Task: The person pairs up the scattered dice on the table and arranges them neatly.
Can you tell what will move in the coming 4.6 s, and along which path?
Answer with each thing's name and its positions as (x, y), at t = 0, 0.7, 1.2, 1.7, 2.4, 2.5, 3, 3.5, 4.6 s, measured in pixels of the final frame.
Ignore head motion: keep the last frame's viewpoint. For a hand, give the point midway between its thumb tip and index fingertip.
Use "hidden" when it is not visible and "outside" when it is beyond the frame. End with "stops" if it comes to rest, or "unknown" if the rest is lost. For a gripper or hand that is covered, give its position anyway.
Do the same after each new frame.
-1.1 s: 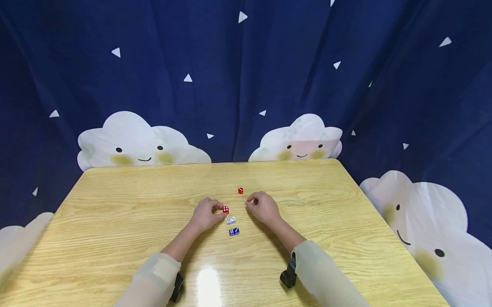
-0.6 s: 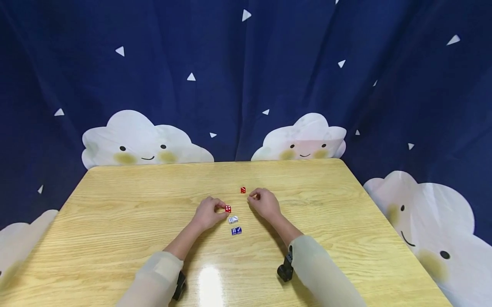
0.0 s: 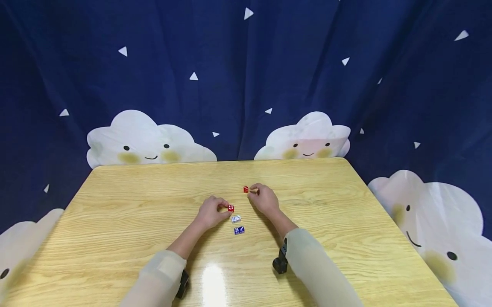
red die: (246, 189) (245, 189) (245, 192) (246, 194) (245, 200) (245, 201) (244, 203) (242, 206) (238, 207)
right hand: (251, 191) (249, 189) (248, 191) (249, 193) (248, 199) (248, 199) (247, 203) (245, 206) (241, 207)

